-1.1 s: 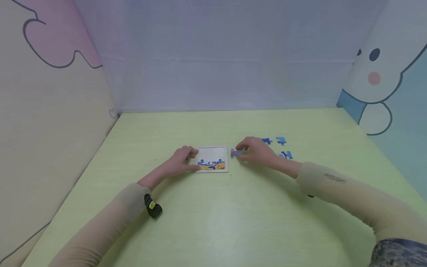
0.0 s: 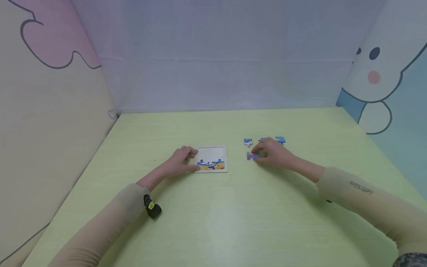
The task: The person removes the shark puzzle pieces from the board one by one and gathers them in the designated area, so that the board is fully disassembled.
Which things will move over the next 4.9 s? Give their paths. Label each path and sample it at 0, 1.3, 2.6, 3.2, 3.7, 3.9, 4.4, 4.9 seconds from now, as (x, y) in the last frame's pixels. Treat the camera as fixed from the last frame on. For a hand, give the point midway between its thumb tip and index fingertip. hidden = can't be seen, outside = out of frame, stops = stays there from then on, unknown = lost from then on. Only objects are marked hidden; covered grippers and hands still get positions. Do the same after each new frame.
orange and blue corner puzzle piece: (220, 165) (220, 165) (220, 165) (219, 166) (220, 166) (219, 165) (221, 164) (235, 169)
right hand: (253, 157) (252, 158) (222, 158) (215, 167) (215, 168) (215, 167) (217, 166) (232, 170)

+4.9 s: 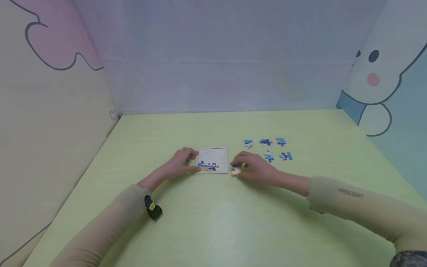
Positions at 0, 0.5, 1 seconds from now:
orange and blue corner puzzle piece: (236, 170) (256, 172) (272, 174)
right hand: (233, 171) (253, 174) (268, 175)

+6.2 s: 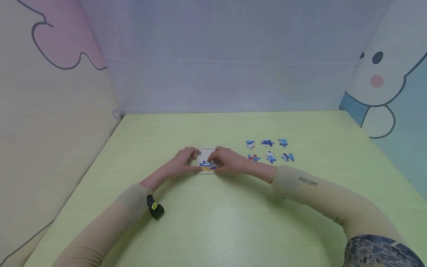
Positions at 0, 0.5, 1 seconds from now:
dark blue, white and yellow edge puzzle piece: (213, 167) (214, 167) (223, 169)
right hand: (211, 167) (212, 166) (222, 169)

